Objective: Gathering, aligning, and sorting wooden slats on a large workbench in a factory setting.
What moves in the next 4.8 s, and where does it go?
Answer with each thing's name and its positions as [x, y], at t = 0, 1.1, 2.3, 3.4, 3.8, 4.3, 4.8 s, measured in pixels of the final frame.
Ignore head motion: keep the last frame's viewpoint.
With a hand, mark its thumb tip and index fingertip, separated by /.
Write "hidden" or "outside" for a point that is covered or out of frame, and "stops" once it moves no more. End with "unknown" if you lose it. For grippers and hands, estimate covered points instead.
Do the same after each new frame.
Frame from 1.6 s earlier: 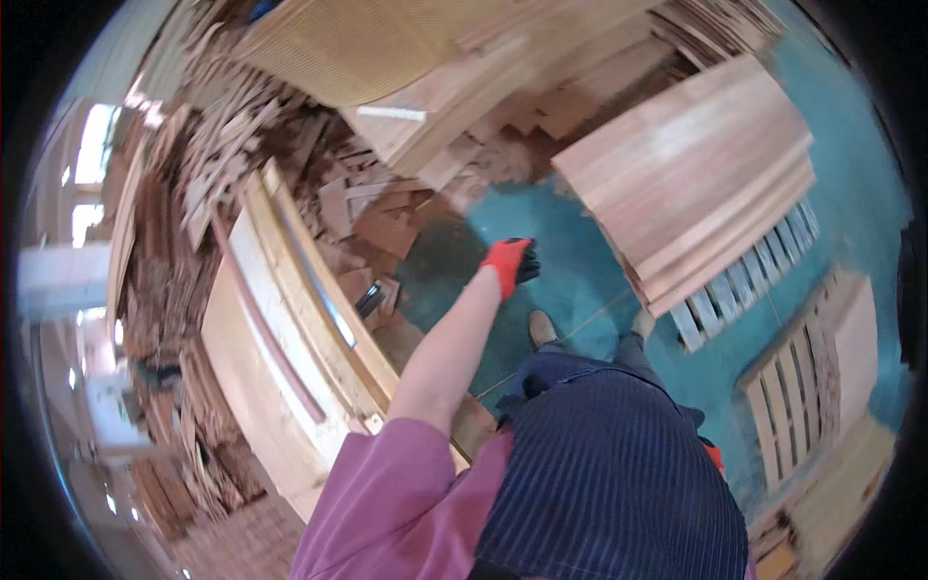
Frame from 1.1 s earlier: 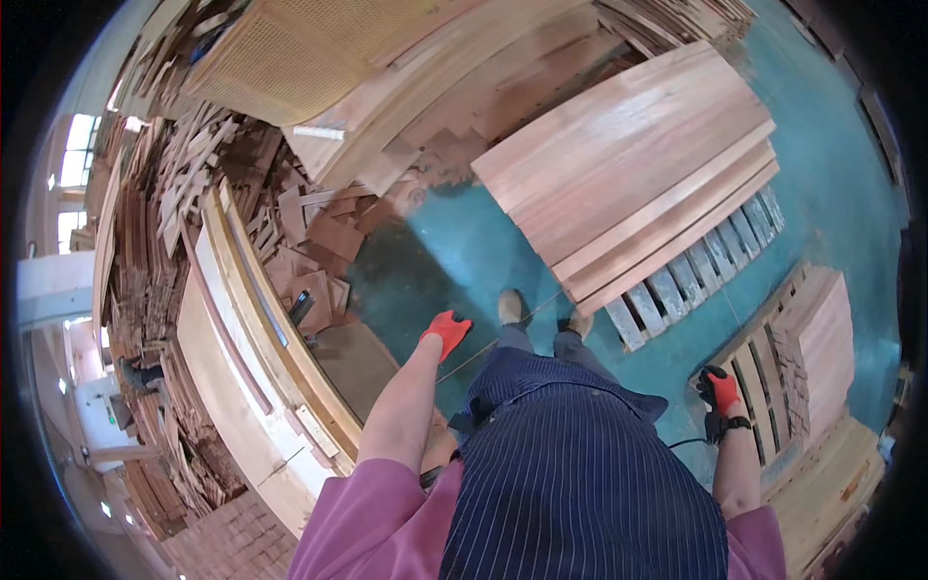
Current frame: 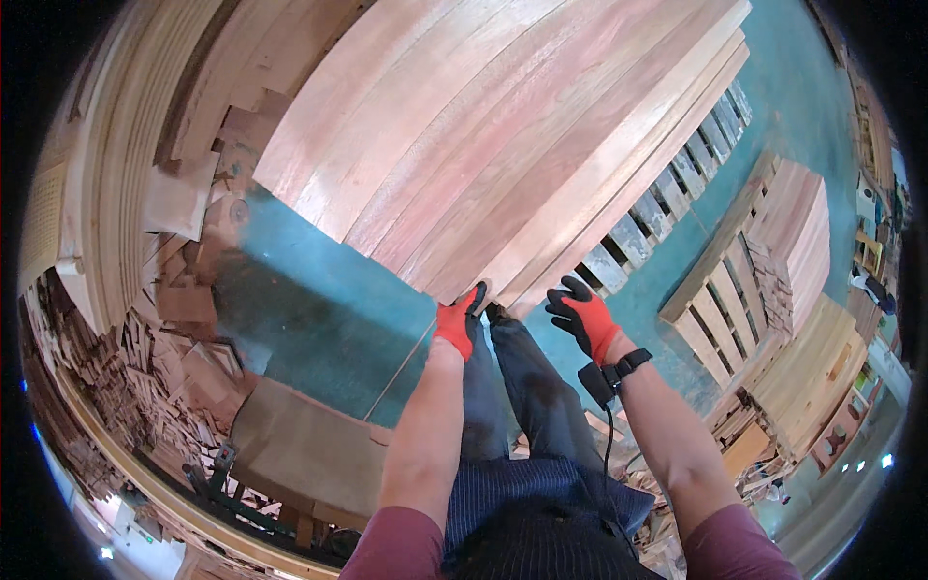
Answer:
bundle of long pale wooden slats: [626, 157] [609, 179] outside [212, 555] [170, 506] [158, 489] [158, 483]
left hand: [475, 291]/[450, 279] [502, 326]/[475, 297] outside outside [282, 576]/[284, 560] [262, 543]/[268, 541] [257, 546]/[270, 541]
right hand: [557, 294]/[560, 279] [570, 237]/[553, 231] outside [185, 528]/[196, 525] [144, 482]/[149, 470] [162, 489]/[166, 501] [162, 487]/[169, 496]

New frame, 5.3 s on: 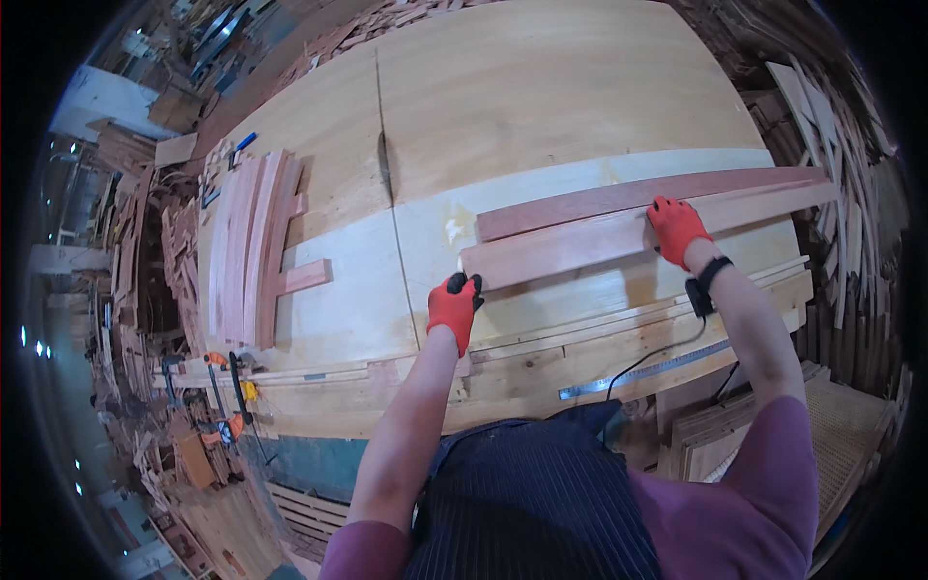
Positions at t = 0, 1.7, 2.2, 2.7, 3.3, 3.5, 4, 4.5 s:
pink wooden slat: hidden [573, 308] [577, 317] [585, 322] [585, 318] [583, 317] [579, 314] [619, 304]
left hand: [470, 284]/[467, 276] [333, 405]/[323, 393] [351, 447]/[340, 436] [369, 503]/[358, 495] [373, 520]/[358, 510] [366, 499]/[353, 488] [380, 353]/[363, 324] [400, 337]/[393, 319]
right hand: [661, 245]/[653, 217] [559, 340]/[562, 291] [549, 343]/[561, 293] [545, 343]/[563, 295] [538, 344]/[559, 297] [539, 345]/[558, 302] [548, 342]/[559, 296] [600, 307]/[607, 288]

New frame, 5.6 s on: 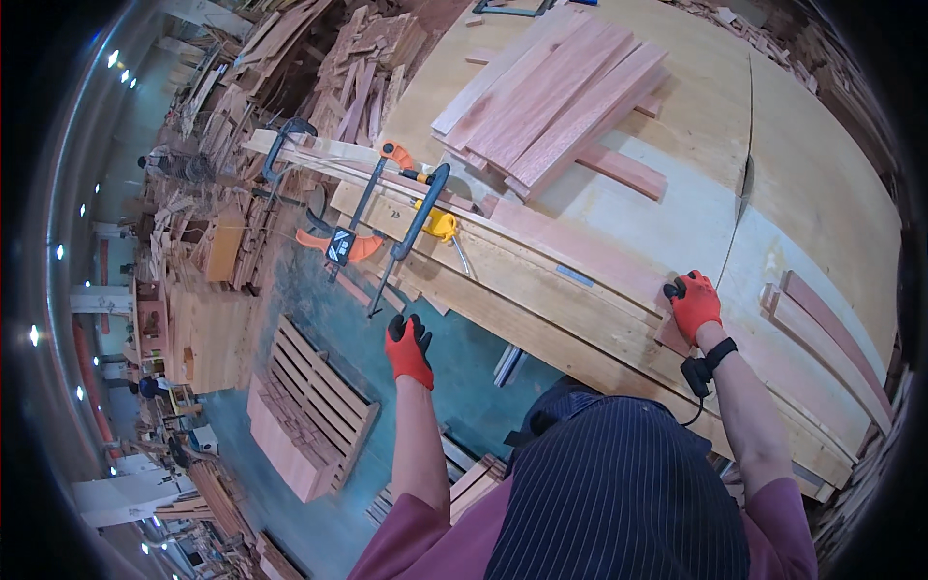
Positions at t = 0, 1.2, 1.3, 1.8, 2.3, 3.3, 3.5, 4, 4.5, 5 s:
pink wooden slat: [682, 297] [694, 325] [696, 323] [695, 320] [701, 314] [587, 251] [576, 241] [537, 80] [498, 56] [519, 67]
left hand: [408, 319]/[400, 314] [612, 307]/[631, 256] [613, 305]/[632, 255] [612, 299]/[633, 249] [614, 295]/[629, 240] [596, 271]/[596, 242] [598, 262]/[599, 235] [532, 98]/[510, 83] [490, 93]/[470, 61] [519, 100]/[499, 71]
right hand: [671, 296]/[677, 283] [759, 404]/[784, 367] [760, 403]/[785, 367] [758, 397]/[787, 368] [756, 391]/[788, 363] [748, 393]/[779, 364] [750, 392]/[779, 364] [750, 394]/[782, 363] [749, 401]/[780, 370] [748, 403]/[780, 373]

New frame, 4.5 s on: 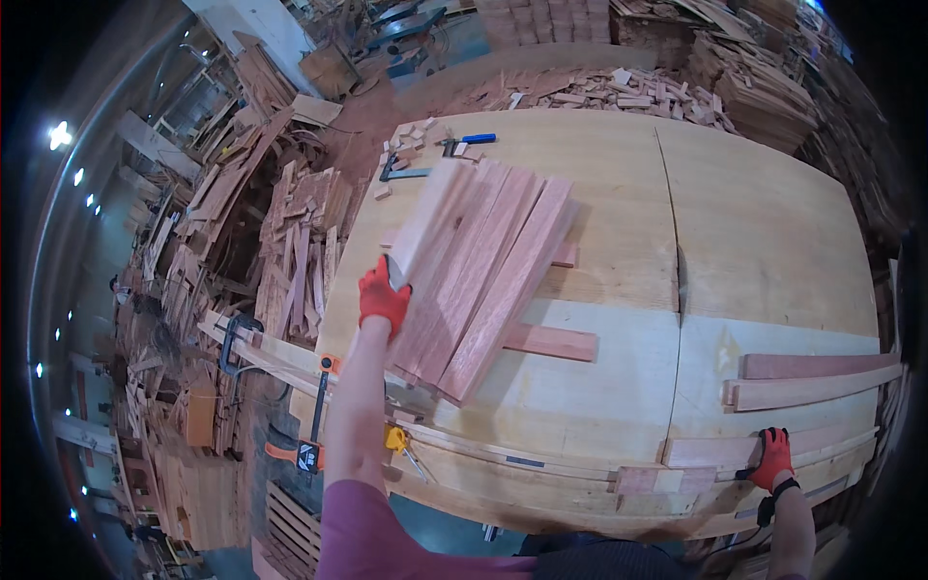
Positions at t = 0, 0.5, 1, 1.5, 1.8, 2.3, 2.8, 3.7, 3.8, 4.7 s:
pink wooden slat: [406, 246] [429, 254] [420, 262] stops
pink wooden slat: [771, 448] [774, 449] [770, 454] [760, 450] [771, 442] [626, 436] [561, 429] [598, 449] [598, 450] [602, 436]
left hand: [407, 290]/[381, 258] [436, 290]/[411, 262] [432, 286]/[387, 254] [411, 349]/[379, 318] [400, 409]/[368, 389] [393, 466]/[357, 452] [391, 506]/[358, 497] [567, 473]/[575, 425] [568, 473]/[576, 424] [567, 460]/[573, 410]
right hand: [740, 478]/[765, 435] [740, 479]/[767, 435] [740, 478]/[765, 435] [771, 461]/[780, 433] [781, 444]/[787, 426] [644, 448]/[645, 429] [567, 437]/[572, 422] [758, 482]/[769, 458] [761, 480]/[769, 458] [763, 472]/[771, 454]

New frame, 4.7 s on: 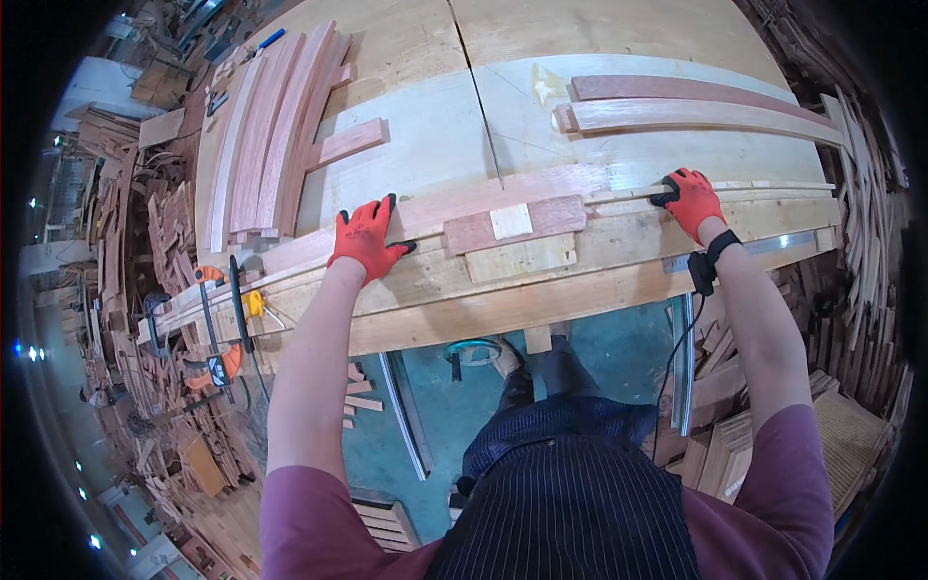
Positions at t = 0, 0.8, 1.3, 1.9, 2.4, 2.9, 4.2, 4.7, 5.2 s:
pink wooden slat: [432, 210] [425, 212] [426, 209] [395, 218] [390, 224] [390, 222] [351, 226] [290, 166] [248, 138]
short wooden offcut block: hidden hidden hidden hidden hidden hidden [552, 190] [571, 187] [570, 188]
left hand: [407, 248]/[388, 196] [409, 253]/[388, 203] [412, 265]/[391, 208] [409, 260]/[388, 205] [404, 252]/[386, 199] [403, 248]/[383, 197] [375, 240]/[359, 225] [305, 190]/[290, 170] [270, 160]/[245, 148]
right hand: [670, 204]/[669, 183] [665, 209]/[669, 184] [672, 221]/[673, 194] [669, 220]/[671, 191] [659, 204]/[670, 185] [657, 200]/[669, 180] [575, 192]/[576, 168] [590, 194]/[589, 172] [591, 198]/[589, 172]

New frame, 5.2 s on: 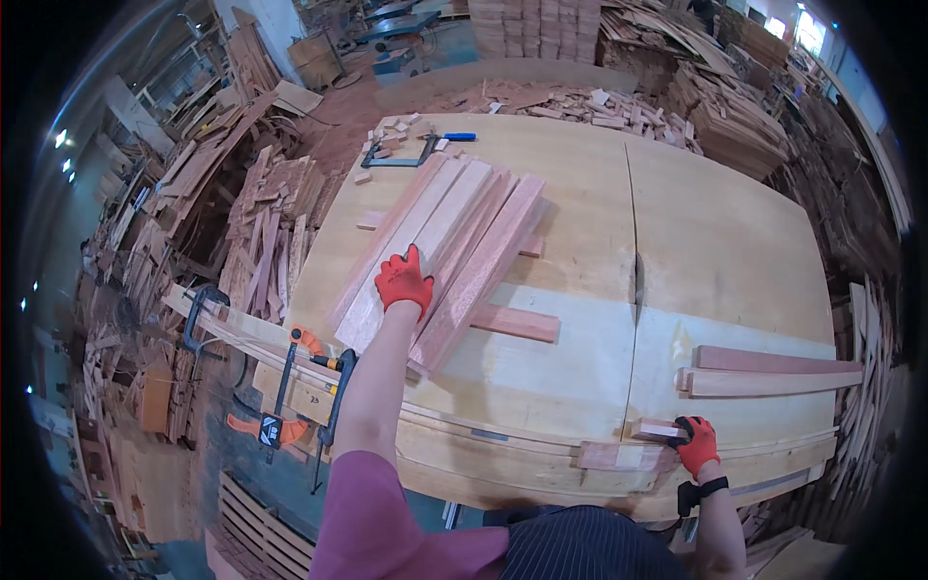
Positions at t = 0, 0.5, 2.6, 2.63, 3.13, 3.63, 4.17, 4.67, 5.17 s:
bundle of long pale wooden slats: [780, 384] [780, 384] [780, 384] [780, 384] [784, 386] [784, 385] [786, 386] [786, 392] [789, 424]
pink wooden slat: [428, 249] [437, 248] [501, 261] stops
left hand: [432, 279]/[411, 246] [444, 276]/[424, 252] [531, 494]/[521, 473] [536, 495]/[526, 474] [589, 474]/[591, 453] [638, 467]/[638, 445] [619, 472]/[617, 452] [613, 467]/[613, 447] [650, 456]/[648, 434]
right hand: [671, 444]/[679, 424] [670, 445]/[677, 425] [723, 403]/[728, 346] [723, 402]/[727, 345] [730, 380]/[730, 363] [734, 379]/[736, 362] [727, 391]/[729, 371] [726, 411]/[724, 390] [708, 452]/[711, 425]

